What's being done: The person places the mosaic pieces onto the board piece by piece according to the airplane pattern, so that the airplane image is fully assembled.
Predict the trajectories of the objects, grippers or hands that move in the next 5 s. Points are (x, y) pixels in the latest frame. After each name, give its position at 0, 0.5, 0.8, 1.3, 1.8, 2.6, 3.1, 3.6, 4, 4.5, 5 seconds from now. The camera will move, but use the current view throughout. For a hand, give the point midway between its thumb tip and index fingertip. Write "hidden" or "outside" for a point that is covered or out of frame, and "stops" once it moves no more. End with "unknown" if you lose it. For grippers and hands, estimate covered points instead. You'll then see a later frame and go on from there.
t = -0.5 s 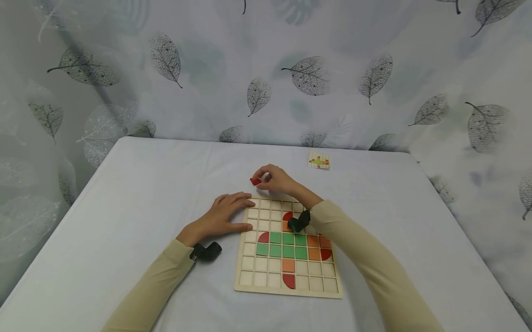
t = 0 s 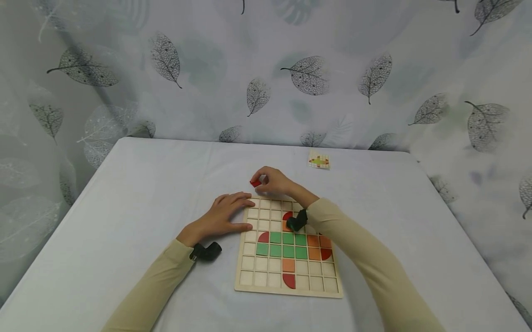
red quarter-circle mosaic piece: (255, 183) (258, 187) (260, 188) (260, 191) (261, 194) (262, 206) (260, 216) (260, 227) (257, 236) (253, 246) (252, 249)
right hand: (256, 186) (258, 190) (259, 191) (260, 193) (260, 196) (262, 209) (261, 219) (260, 232) (258, 240) (255, 249) (254, 254)

